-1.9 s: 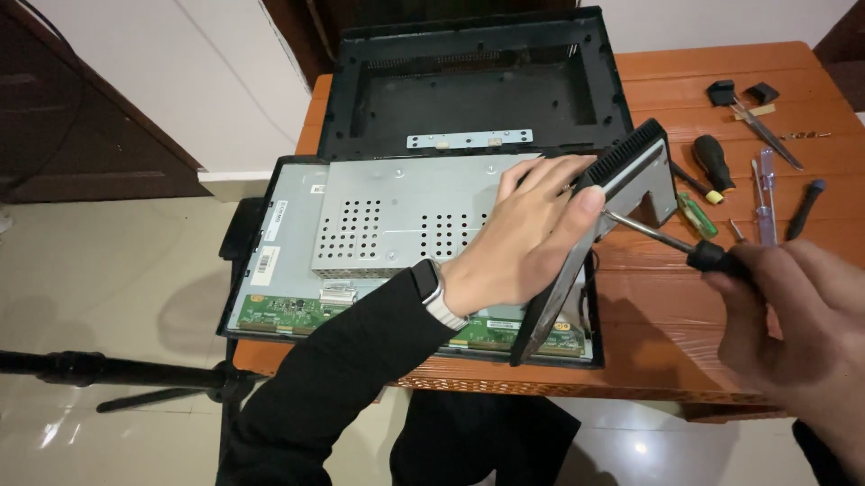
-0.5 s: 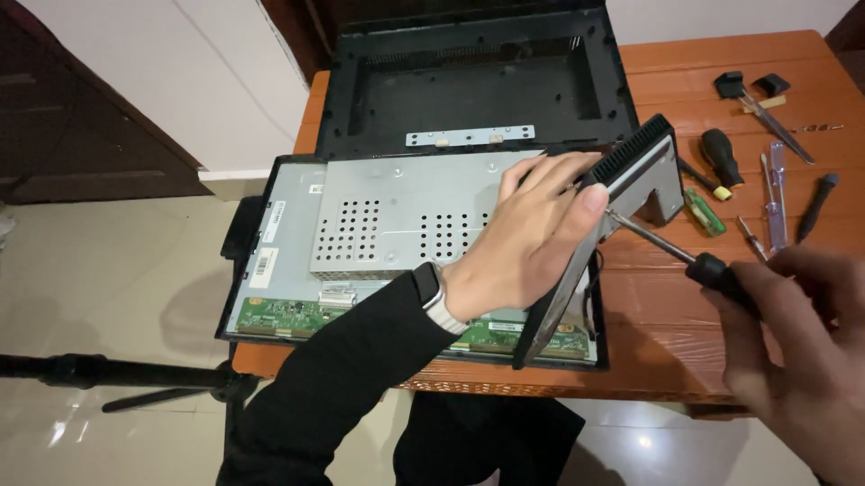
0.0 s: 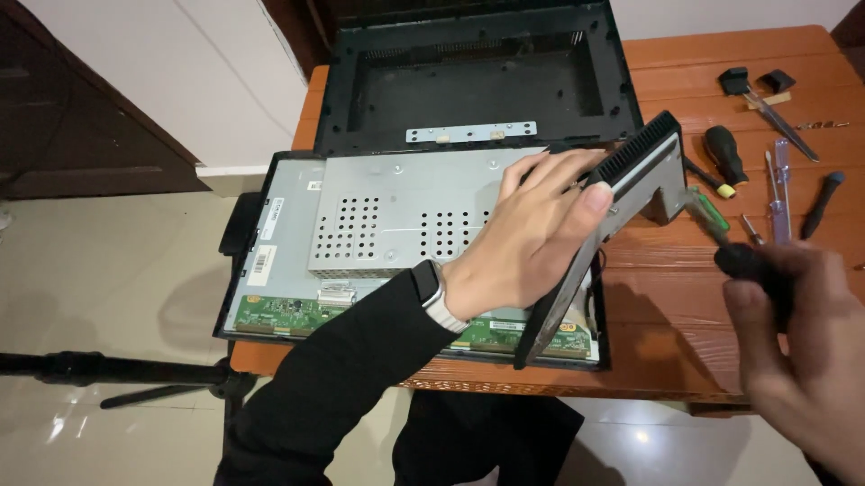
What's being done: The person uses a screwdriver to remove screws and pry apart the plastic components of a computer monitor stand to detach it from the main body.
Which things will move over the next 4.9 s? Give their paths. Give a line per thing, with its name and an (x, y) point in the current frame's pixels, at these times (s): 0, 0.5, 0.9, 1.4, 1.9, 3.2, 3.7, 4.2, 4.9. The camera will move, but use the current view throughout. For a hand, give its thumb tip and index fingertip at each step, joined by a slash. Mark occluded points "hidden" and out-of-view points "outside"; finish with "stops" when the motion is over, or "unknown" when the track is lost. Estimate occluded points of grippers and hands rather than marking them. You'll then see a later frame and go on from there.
long black-handled screwdriver: (738, 262) (663, 204) (654, 207) (634, 220) (761, 228) (850, 234) outside (735, 342) (629, 373)
left hand: (599, 195)/(633, 194) (604, 195)/(638, 193) (615, 189)/(648, 162) (614, 188)/(638, 158) (607, 188)/(633, 159) (605, 192)/(633, 159) (597, 193)/(627, 159) (593, 194)/(623, 170) (596, 198)/(620, 186)
right hand: (743, 286)/(758, 259) (623, 205)/(644, 255) (623, 213)/(634, 235) (630, 235)/(634, 230) (746, 239)/(752, 207) (814, 248)/(809, 244) (862, 229)/outside (771, 367)/(772, 347) (643, 398)/(643, 371)

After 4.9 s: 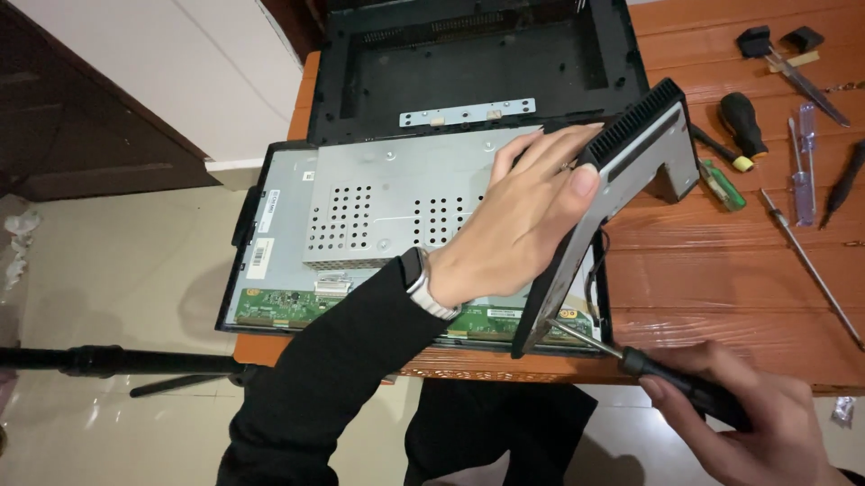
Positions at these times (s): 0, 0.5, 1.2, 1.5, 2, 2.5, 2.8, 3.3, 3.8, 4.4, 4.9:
long black-handled screwdriver: (635, 362) (634, 364) (629, 367) (630, 371) (623, 372) (636, 366) (617, 377) (616, 384) (607, 393) (613, 387) (609, 377)
left hand: (588, 179)/(622, 164) (590, 177)/(614, 210) (582, 177)/(617, 135) (581, 184)/(619, 146) (580, 181)/(623, 141) (584, 181)/(623, 183) (596, 204)/(608, 139) (597, 204)/(616, 135) (590, 207)/(606, 141) (612, 223)/(631, 153) (612, 214)/(618, 146)
right hand: (650, 388)/(651, 359) (650, 378)/(645, 396) (630, 397)/(631, 368) (627, 402)/(643, 364) (668, 405)/(646, 359) (648, 366)/(637, 408) (606, 383)/(645, 414) (611, 351)/(643, 415) (620, 372)/(634, 422) (606, 358)/(638, 416) (630, 460)/(614, 370)

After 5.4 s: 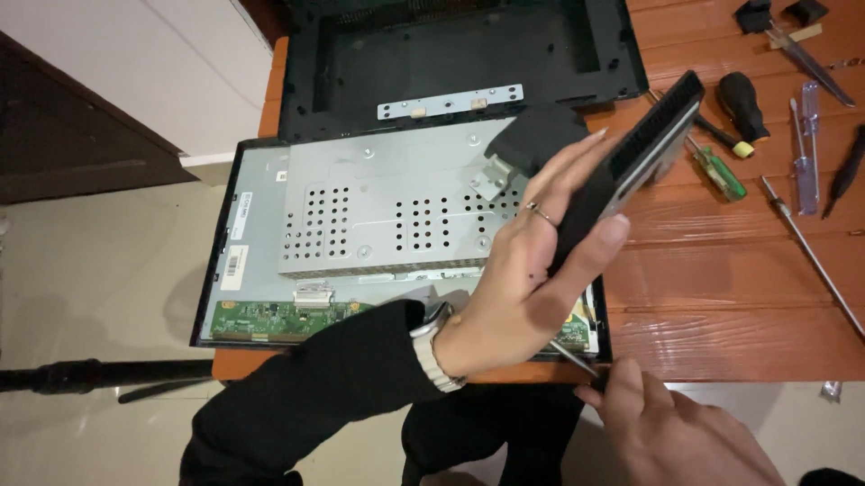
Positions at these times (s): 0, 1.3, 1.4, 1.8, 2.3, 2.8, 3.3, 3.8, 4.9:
black monitor stand with metal base plate: (615, 185) (584, 190) (581, 189) (574, 192) (577, 187) (578, 184) (579, 180) (582, 188) (588, 182)
long black-handled screwdriver: (605, 381) (638, 376) (636, 385) (627, 387) (635, 385) (633, 385) (629, 384) (643, 370) (631, 386)
left hand: (616, 224)/(616, 139) (583, 218)/(595, 131) (582, 220)/(592, 130) (573, 223)/(586, 131) (575, 219)/(588, 132) (577, 216)/(586, 134) (577, 214)/(580, 134) (580, 217)/(592, 130) (583, 213)/(599, 134)
right hand: (583, 418)/(625, 369) (663, 380)/(647, 421) (656, 393)/(634, 424) (628, 370)/(616, 427) (644, 373)/(664, 436) (629, 397)/(622, 407) (622, 394)/(662, 372) (672, 385)/(650, 389) (615, 393)/(621, 398)

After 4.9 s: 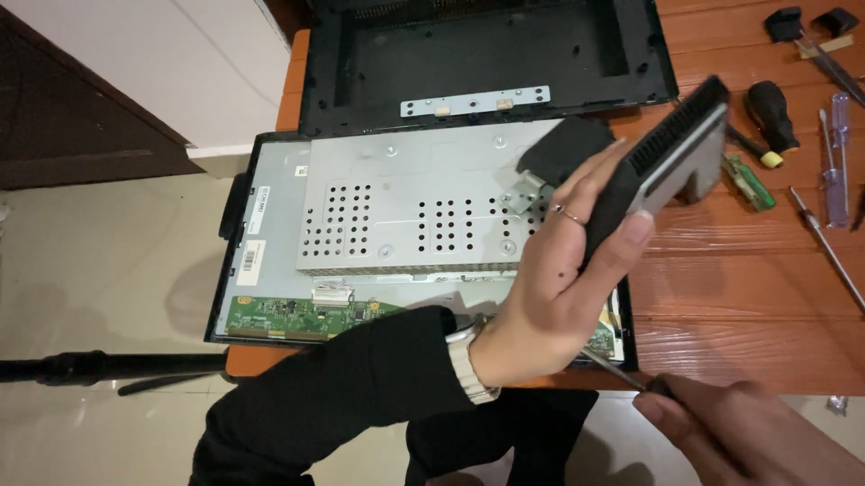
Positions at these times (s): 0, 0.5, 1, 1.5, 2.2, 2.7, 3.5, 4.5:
left hand: (638, 218)/(648, 138) (637, 216)/(645, 139) (636, 212)/(643, 140) (635, 217)/(631, 136) (646, 221)/(640, 136) (640, 221)/(637, 141) (637, 216)/(634, 141) (634, 214)/(628, 137)
right hand: (638, 401)/(643, 406) (639, 407)/(681, 395) (628, 409)/(691, 417) (616, 389)/(677, 407) (636, 395)/(616, 430) (648, 375)/(658, 430) (641, 406)/(669, 425) (663, 375)/(685, 396)

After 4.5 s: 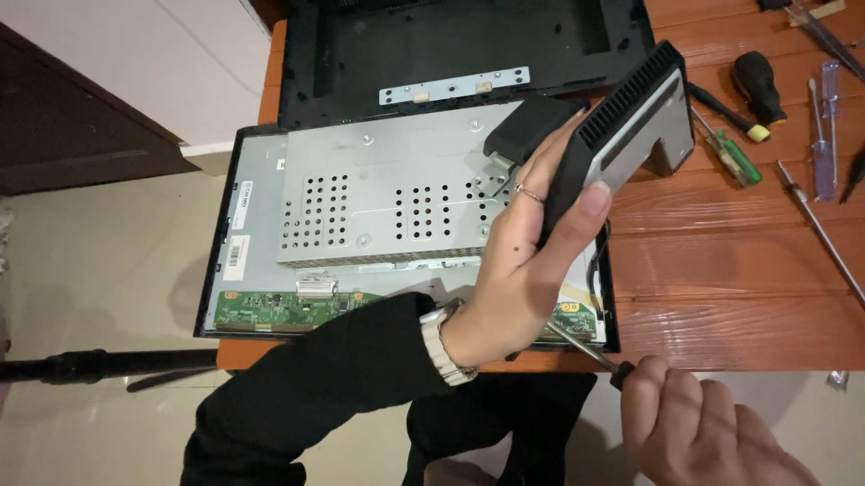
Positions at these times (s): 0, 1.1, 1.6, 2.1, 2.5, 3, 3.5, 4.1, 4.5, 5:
black monitor stand with metal base plate: (599, 158) (585, 157) (589, 155) (598, 160) (597, 159) (593, 160) (590, 162) (592, 160) (580, 158) (580, 158)
long black-handled screwdriver: (626, 377) (639, 369) (628, 366) (645, 368) (638, 381) (634, 372) (644, 359) (640, 368) (634, 362) (639, 355)
right hand: (647, 355)/(670, 375) (622, 389)/(676, 386) (621, 355)/(677, 375) (648, 383)/(639, 401) (667, 372)/(615, 361) (645, 356)/(636, 424) (647, 356)/(681, 412) (633, 386)/(671, 394) (626, 371)/(688, 376) (649, 357)/(683, 350)

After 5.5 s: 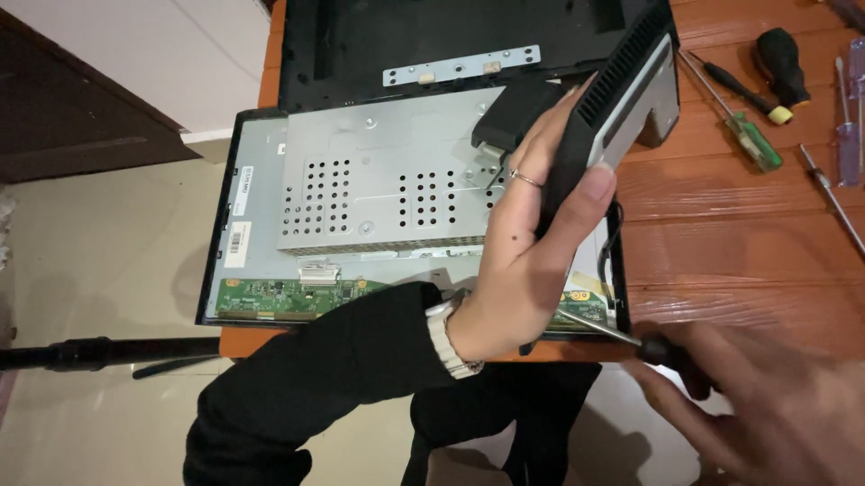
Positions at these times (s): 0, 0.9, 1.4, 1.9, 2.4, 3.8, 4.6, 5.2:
right hand: (643, 375)/(648, 319) (660, 337)/(698, 410) (662, 367)/(638, 337) (651, 352)/(702, 377) (674, 398)/(668, 363) (659, 402)/(670, 394) (664, 342)/(696, 340) (645, 375)/(656, 343)

